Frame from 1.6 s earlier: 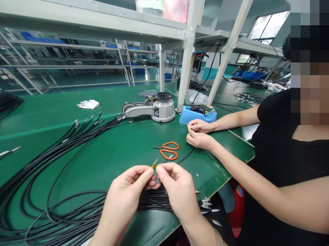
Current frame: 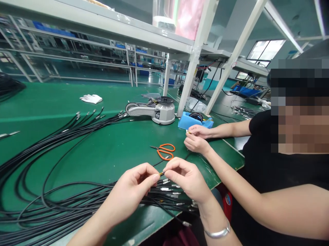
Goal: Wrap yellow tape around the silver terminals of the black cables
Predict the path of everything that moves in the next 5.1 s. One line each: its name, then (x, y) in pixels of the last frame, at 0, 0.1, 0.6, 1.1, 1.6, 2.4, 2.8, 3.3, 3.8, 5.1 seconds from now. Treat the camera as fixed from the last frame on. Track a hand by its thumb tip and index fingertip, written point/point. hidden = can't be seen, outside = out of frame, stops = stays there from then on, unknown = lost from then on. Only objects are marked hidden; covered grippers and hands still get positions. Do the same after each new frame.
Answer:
small piece of yellow tape: (161, 174) (163, 173) (175, 190) (173, 191) (174, 183) (172, 181) (174, 183) (174, 184) (172, 190) (167, 155)
black cable with silver terminal: hidden hidden hidden hidden (67, 190) (68, 192) (71, 191) (72, 190) (72, 186) (76, 181)
left hand: (161, 175)/(158, 183) (164, 177)/(164, 179) (168, 195)/(174, 194) (130, 190)/(138, 182) (137, 182)/(140, 185) (167, 183)/(166, 188) (170, 186)/(168, 192) (172, 186)/(170, 196) (171, 189)/(170, 200) (166, 158)/(169, 156)
right hand: (166, 173)/(165, 172) (167, 174)/(167, 175) (177, 189)/(176, 193) (176, 189)/(177, 195) (175, 182)/(177, 186) (176, 179)/(178, 185) (177, 181)/(179, 187) (177, 183)/(178, 189) (175, 188)/(175, 194) (168, 151)/(166, 155)

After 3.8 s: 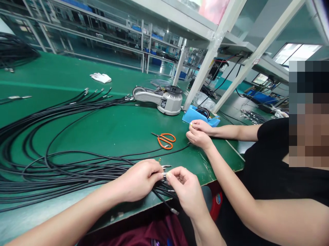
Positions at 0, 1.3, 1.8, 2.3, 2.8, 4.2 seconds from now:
small piece of yellow tape: (166, 176) (165, 142) (168, 146) (167, 146) (166, 147) (170, 154)
left hand: (165, 174)/(162, 185) (164, 145)/(167, 144) (164, 150)/(158, 154) (167, 149)/(170, 148) (163, 148)/(164, 148) (170, 156)/(167, 162)
right hand: (168, 174)/(168, 180) (168, 138)/(165, 142) (171, 140)/(168, 144) (170, 142)/(169, 146) (169, 145)/(168, 147) (172, 153)/(171, 156)

